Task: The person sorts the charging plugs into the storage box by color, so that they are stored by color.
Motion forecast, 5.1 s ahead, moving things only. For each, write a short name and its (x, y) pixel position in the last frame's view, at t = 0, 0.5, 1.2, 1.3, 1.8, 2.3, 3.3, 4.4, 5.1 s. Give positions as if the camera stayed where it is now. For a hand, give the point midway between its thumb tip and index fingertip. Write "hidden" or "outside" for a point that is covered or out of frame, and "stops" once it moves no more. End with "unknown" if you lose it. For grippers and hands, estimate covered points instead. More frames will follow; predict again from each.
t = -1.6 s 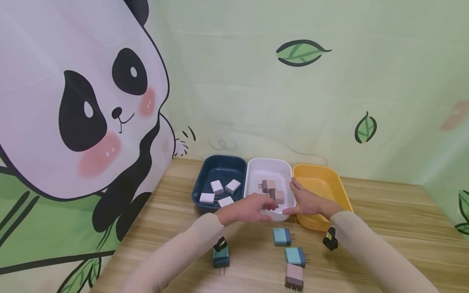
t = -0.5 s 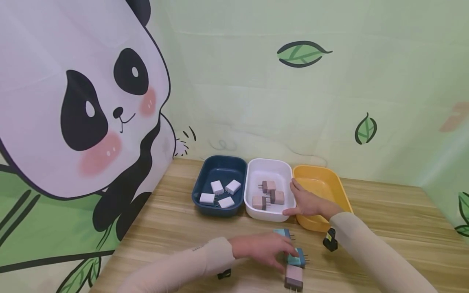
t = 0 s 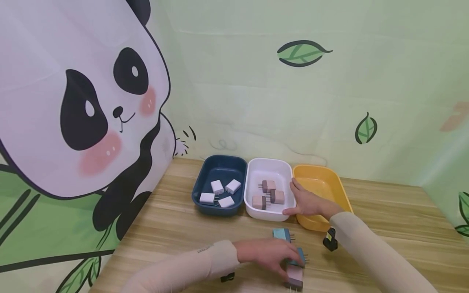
pink charging plug: (295, 278) (295, 278) (291, 279) (291, 280) (283, 277) (273, 259) (263, 225) (265, 198) (269, 197)
left hand: (289, 263) (289, 266) (286, 268) (285, 270) (279, 266) (269, 250) (260, 220) (261, 195) (265, 194)

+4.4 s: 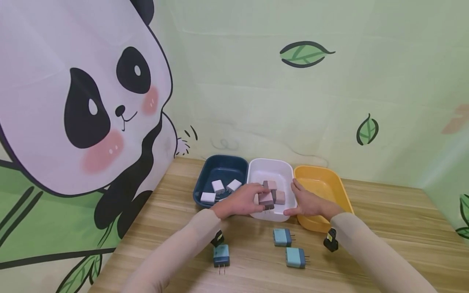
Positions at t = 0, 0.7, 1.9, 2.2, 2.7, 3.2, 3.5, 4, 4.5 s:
pink charging plug: (266, 199) (270, 197) (276, 204) stops
left hand: (262, 195) (266, 194) (272, 198) (274, 197) (265, 193) (260, 197) (257, 210) (241, 232) (229, 242)
right hand: (280, 192) (279, 192) (279, 192) (280, 192) (280, 192) (279, 193) (286, 191) (312, 197) (328, 204)

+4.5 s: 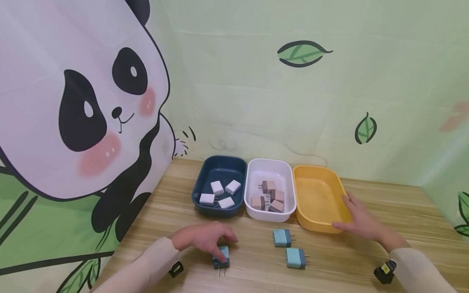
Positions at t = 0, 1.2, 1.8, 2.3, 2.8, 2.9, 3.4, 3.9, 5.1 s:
blue charging plug: (221, 257) (224, 250) (234, 239) (249, 230) (261, 217) (263, 215) (271, 207) (285, 199) (303, 194)
left hand: (229, 243) (227, 242) (235, 234) (251, 223) (262, 212) (264, 210) (271, 203) (283, 195) (299, 190)

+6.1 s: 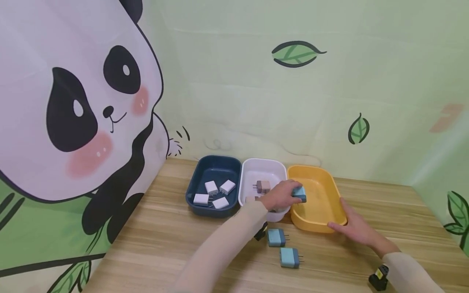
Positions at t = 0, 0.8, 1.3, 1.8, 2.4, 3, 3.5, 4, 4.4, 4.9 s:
blue charging plug: (299, 194) (315, 203) stops
left hand: (295, 189) (289, 183) (281, 188) (278, 205) (272, 223) (274, 231) (274, 231) (274, 230) stops

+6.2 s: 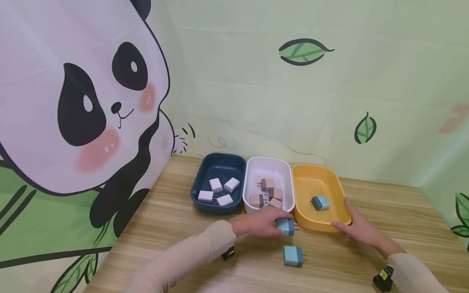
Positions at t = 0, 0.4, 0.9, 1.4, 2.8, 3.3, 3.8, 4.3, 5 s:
blue charging plug: (286, 226) (289, 220) (294, 213) (296, 209) (301, 199) (303, 200) stops
left hand: (282, 220) (286, 214) (291, 207) (293, 203) (296, 195) (298, 195) stops

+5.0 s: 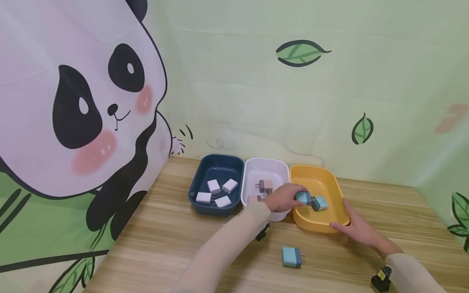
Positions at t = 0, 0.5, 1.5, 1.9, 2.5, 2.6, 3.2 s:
left hand: (298, 193) (293, 188) (289, 207) (290, 221) (291, 241) (291, 243) (288, 248)

